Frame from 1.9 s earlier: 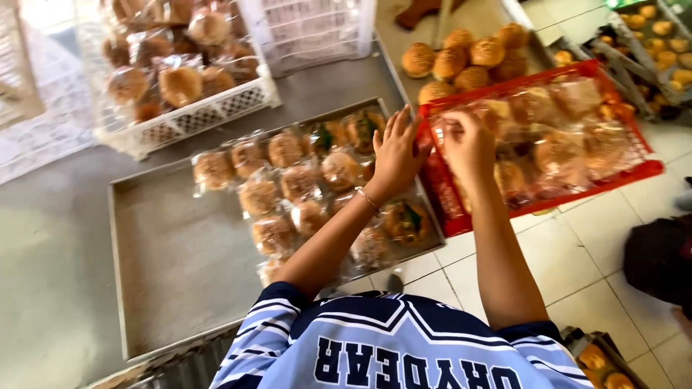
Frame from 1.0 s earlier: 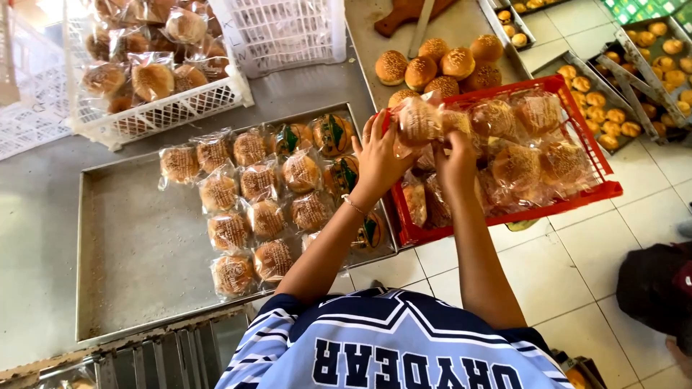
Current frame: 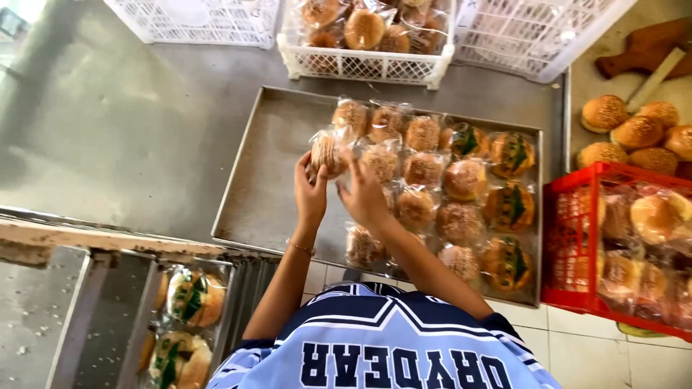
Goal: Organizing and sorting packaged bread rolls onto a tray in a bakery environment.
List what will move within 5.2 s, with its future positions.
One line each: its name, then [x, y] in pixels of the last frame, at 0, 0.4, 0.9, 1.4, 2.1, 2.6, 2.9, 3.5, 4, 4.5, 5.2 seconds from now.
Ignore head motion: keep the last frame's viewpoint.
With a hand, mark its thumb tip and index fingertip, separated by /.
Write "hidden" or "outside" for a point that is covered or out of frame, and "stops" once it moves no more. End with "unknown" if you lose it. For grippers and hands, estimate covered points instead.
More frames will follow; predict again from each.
wrapped sesame bun: outside outside outside outside outside outside outside [482, 164] [306, 193] [318, 195] [321, 204]
left hand: [324, 166]/[310, 152] [330, 175]/[318, 154] [331, 175]/[326, 147] [436, 181]/[445, 151] [653, 296]/[673, 265] outside/[680, 250] [687, 255]/[684, 212] [454, 171]/[440, 147] [302, 200]/[291, 189] [311, 210]/[310, 195] [326, 199]/[322, 183]
right hand: [339, 184]/[343, 150] [337, 188]/[334, 166] [347, 190]/[347, 169] [462, 194]/[470, 175] [684, 292]/outside [673, 279]/outside outside [487, 207]/[492, 183] [325, 221]/[312, 208] [326, 232]/[319, 209] [372, 230]/[368, 210]

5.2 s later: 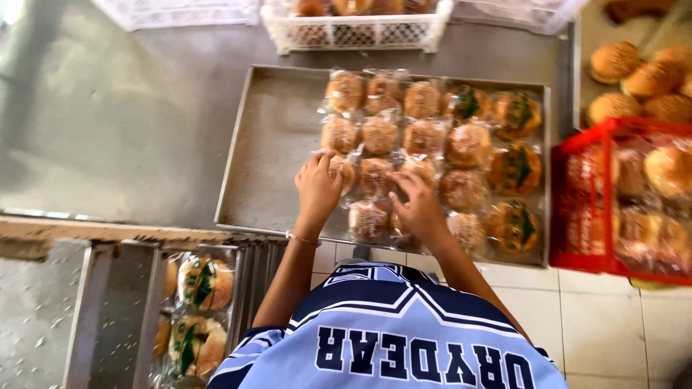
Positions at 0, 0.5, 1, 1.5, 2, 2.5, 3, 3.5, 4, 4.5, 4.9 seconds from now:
wrapped sesame bun: outside outside outside outside outside outside [575, 128] [336, 197] [346, 212] [346, 214] [321, 209]
left hand: [344, 170]/[337, 155] [516, 184]/[516, 160] outside outside outside outside [584, 152]/[563, 111] [320, 188]/[320, 186] [342, 218]/[331, 207] [342, 218]/[323, 201] [402, 186]/[384, 154]
right hand: [394, 198]/[388, 178] [566, 209]/[573, 184] outside outside outside outside [574, 188]/[594, 170] [354, 224]/[348, 201] [353, 226]/[351, 207] [362, 223]/[368, 211] [500, 214]/[498, 209]

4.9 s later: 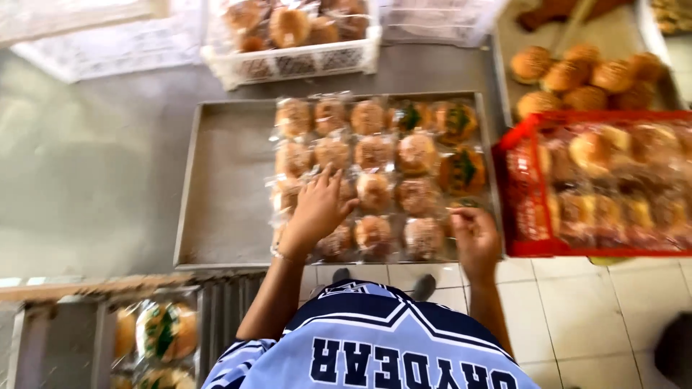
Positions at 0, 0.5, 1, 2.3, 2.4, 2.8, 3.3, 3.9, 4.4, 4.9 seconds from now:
wrapped sesame bun: [598, 150] [598, 150] [574, 145] [361, 114] [309, 109] [256, 112] [264, 117] [252, 119] stops
wrapped sesame bun: [655, 145] [655, 145] [655, 145] [655, 145] [655, 145] [655, 145] [655, 145] [655, 145] [655, 145] [605, 150]
left hand: [358, 203]/[339, 173] [562, 204]/[569, 161] [578, 172]/[558, 136] [365, 144]/[344, 108] [319, 135]/[293, 106] [255, 131]/[246, 114] [275, 139]/[260, 119] [319, 121]/[301, 93] [524, 153]/[534, 115] [579, 177]/[578, 137]
right hand: [454, 219]/[452, 215] [616, 194]/[624, 184] [584, 161]/[601, 149] [375, 139]/[387, 113] [324, 136]/[332, 106] [279, 141]/[273, 109] [282, 138]/[278, 119] [349, 158]/[342, 143] [599, 169]/[600, 153] [614, 184]/[623, 179]

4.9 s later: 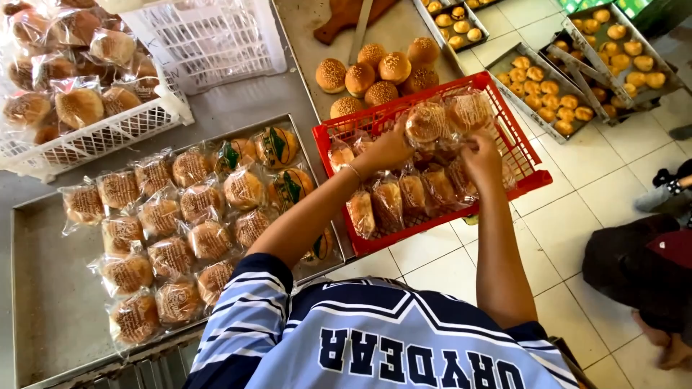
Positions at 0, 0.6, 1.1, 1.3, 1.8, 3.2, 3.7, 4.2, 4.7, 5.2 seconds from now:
wrapped sesame bun: [426, 123] [418, 128] [244, 147] [161, 179] [108, 233] [79, 249] stops
wrapped sesame bun: [469, 111] [469, 111] [469, 111] [469, 111] [469, 111] [469, 111] [468, 119] [464, 120] [462, 124] [461, 127]
left hand: [417, 153]/[408, 117] [410, 148]/[408, 128] [252, 159]/[230, 141] [178, 184]/[156, 177] [115, 240]/[100, 233] [248, 161]/[241, 156] [434, 127]/[436, 111] [452, 131]/[452, 103] [451, 132]/[446, 123] [457, 141]/[448, 134]
right hand: [457, 147]/[466, 138] [442, 153]/[448, 150] [286, 176]/[285, 136] [214, 203]/[199, 172] [154, 242]/[138, 226] [343, 158]/[341, 154] [484, 147]/[494, 134] [471, 151]/[484, 137] [472, 148]/[480, 138] [468, 149]/[475, 146]

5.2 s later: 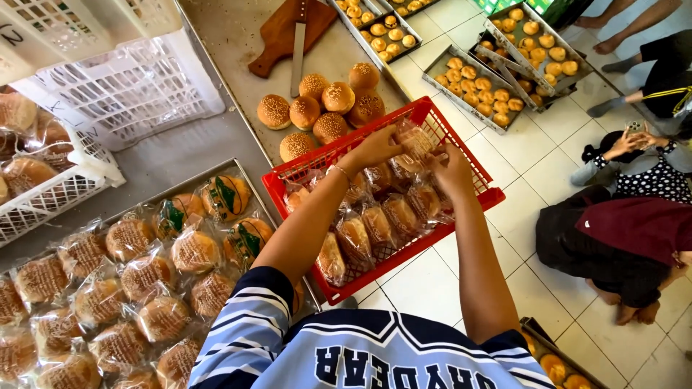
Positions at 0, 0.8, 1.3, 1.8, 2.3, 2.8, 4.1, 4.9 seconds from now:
wrapped sesame bun: [413, 140] [209, 196] outside outside outside [62, 385] outside outside
left hand: [412, 155]/[403, 149] [237, 183]/[205, 156] [30, 378]/[36, 372] [72, 373]/[77, 372] [78, 373]/[56, 382] [87, 354]/[61, 362] [403, 200]/[414, 184] [412, 177]/[413, 169]
right hand: [424, 160]/[431, 155] [286, 188]/[292, 166] [98, 372]/[75, 353] outside/[91, 379] outside/[106, 379] outside/[97, 385] [420, 217]/[429, 201] [436, 206]/[440, 189]

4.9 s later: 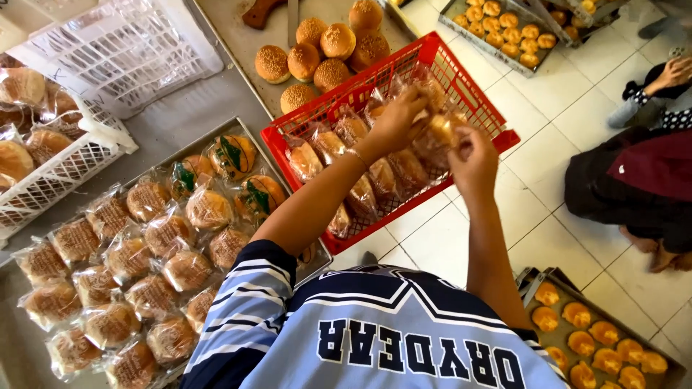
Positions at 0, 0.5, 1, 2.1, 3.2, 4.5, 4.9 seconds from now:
wrapped sesame bun: [443, 130] [356, 144] [101, 306] outside outside outside outside
wrapped sesame bun: [409, 168] hidden hidden hidden hidden [409, 172] [389, 155]
left hand: [427, 123]/[428, 113] [359, 118]/[351, 87] [91, 305]/[105, 250] [112, 385]/[102, 377] [113, 387]/[125, 386] [396, 185]/[402, 162] [395, 165]/[397, 128]
right hand: [452, 151]/[456, 132] [407, 151]/[405, 134] [207, 250]/[190, 242] outside [293, 259]/[279, 250] [429, 197]/[433, 192] [435, 172]/[441, 168]

